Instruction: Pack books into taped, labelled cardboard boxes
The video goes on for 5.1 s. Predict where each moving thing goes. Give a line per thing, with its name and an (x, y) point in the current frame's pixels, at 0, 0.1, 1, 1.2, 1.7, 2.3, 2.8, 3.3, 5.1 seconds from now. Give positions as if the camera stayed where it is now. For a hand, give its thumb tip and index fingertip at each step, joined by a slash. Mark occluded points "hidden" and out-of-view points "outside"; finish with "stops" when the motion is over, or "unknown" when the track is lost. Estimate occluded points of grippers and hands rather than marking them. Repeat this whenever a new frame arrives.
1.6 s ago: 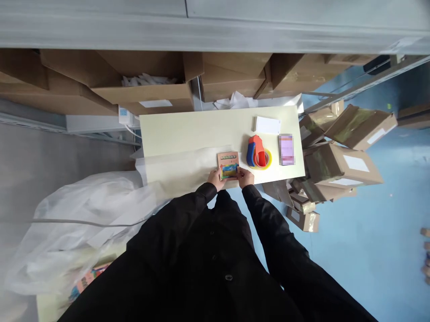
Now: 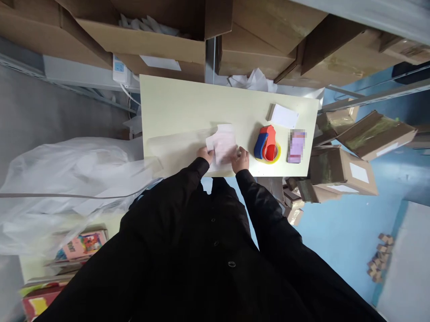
white foam wrapping sheet: (212, 148) (211, 149) (215, 141) (216, 142) (236, 144) (216, 142) (191, 119) (161, 91) hidden
left hand: (213, 153)/(214, 151) (213, 153)/(211, 145) (225, 150)/(225, 143) (216, 154)/(214, 145) (231, 156)/(228, 149) (209, 152)/(203, 147) (190, 140)/(180, 132) (162, 115)/(152, 108) unknown
right hand: (232, 157)/(238, 148) (231, 157)/(238, 146) (222, 158)/(226, 149) (222, 159)/(228, 149) (238, 154)/(242, 150) (220, 159)/(228, 147) (196, 142)/(201, 129) (170, 118)/(172, 106) outside

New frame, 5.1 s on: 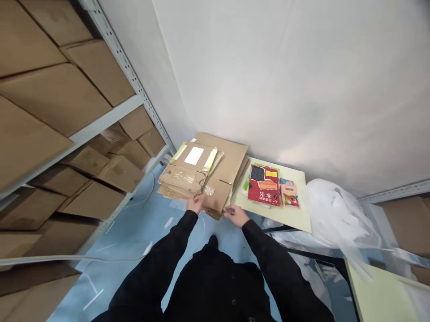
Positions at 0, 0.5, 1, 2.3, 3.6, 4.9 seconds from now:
small cardboard box: (194, 165) (187, 162) (178, 170) outside outside outside
right hand: (223, 216)/(223, 210) (196, 190)/(198, 182) (198, 191)/(200, 185) outside outside outside

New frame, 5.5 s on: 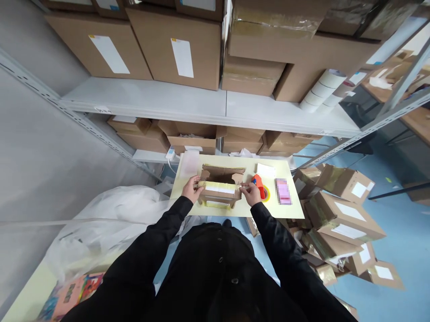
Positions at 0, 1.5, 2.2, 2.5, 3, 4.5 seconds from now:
small cardboard box: (220, 186) (223, 193) (224, 192) (222, 197) (217, 198) (214, 199)
red and blue tape dispenser: (259, 188) (259, 188) (260, 184) (238, 184) (235, 187) (233, 189)
left hand: (202, 188)/(199, 177) (208, 193)/(208, 181) (219, 204)/(221, 189) (219, 210)/(221, 193) (212, 184)/(212, 182) (213, 183)/(216, 185)
right hand: (241, 188)/(241, 185) (236, 195)/(235, 186) (259, 187)/(260, 189) (245, 175)/(251, 185) (235, 178)/(243, 187) (236, 180)/(244, 188)

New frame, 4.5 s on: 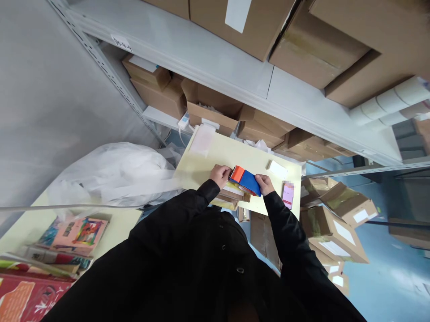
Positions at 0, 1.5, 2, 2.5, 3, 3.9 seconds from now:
small cardboard box: (230, 190) (230, 190) (236, 186) (237, 183) (236, 177) (233, 178)
red and blue tape dispenser: (245, 181) (245, 182) (246, 184) (266, 193) (269, 196) (268, 191)
left hand: (229, 170)/(232, 173) (213, 172)/(209, 169) (226, 197)/(227, 171) (225, 195)/(225, 170) (243, 198)/(246, 180) (248, 204)/(251, 187)
right hand: (256, 175)/(260, 185) (252, 177)/(258, 188) (247, 178)/(251, 184) (268, 190)/(271, 198) (270, 194)/(270, 202) (267, 191)/(271, 197)

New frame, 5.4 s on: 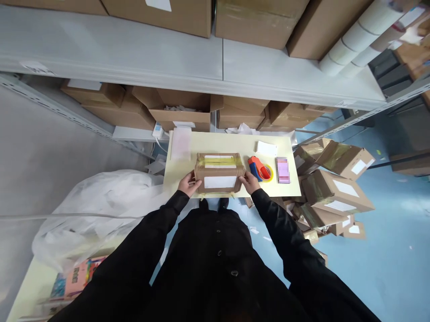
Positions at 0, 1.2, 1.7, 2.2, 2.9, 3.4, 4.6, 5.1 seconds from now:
small cardboard box: (219, 173) (221, 174) (222, 171) (222, 175) (226, 181) (223, 175) (218, 164) (218, 163)
left hand: (202, 182)/(196, 171) (211, 180)/(199, 172) (207, 172)/(203, 167) (208, 169)/(211, 167) (213, 190)/(213, 167) (210, 178)/(203, 159) (177, 157)/(172, 153) (182, 155)/(177, 151)
right hand: (239, 178)/(239, 171) (236, 176)/(239, 171) (239, 174)/(241, 164) (234, 176)/(233, 180) (241, 199)/(239, 182) (233, 193)/(240, 170) (232, 178)/(240, 160) (230, 177)/(239, 158)

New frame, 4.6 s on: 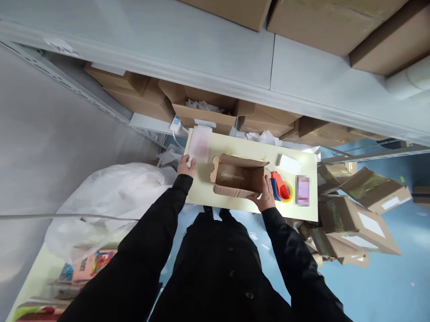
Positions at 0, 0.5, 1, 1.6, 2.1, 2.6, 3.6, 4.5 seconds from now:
white foam wrapping sheet: (200, 143) (200, 144) (175, 134) (242, 178) (236, 178) (236, 178) hidden hidden
small cardboard box: (239, 176) (239, 176) (238, 176) (238, 176) (242, 181) (242, 183) stops
left hand: (195, 161)/(190, 156) (199, 157)/(195, 151) (168, 149)/(162, 146) (232, 173)/(234, 169) (228, 191)/(226, 177) (216, 209)/(213, 172) (219, 186)/(216, 175) (233, 190)/(237, 181)
right hand: (251, 194)/(263, 177) (250, 193)/(264, 176) (248, 193)/(262, 175) (247, 194)/(263, 174) (248, 197)/(264, 176) (266, 198)/(272, 179) (255, 193)/(273, 171) (238, 181)/(235, 181)

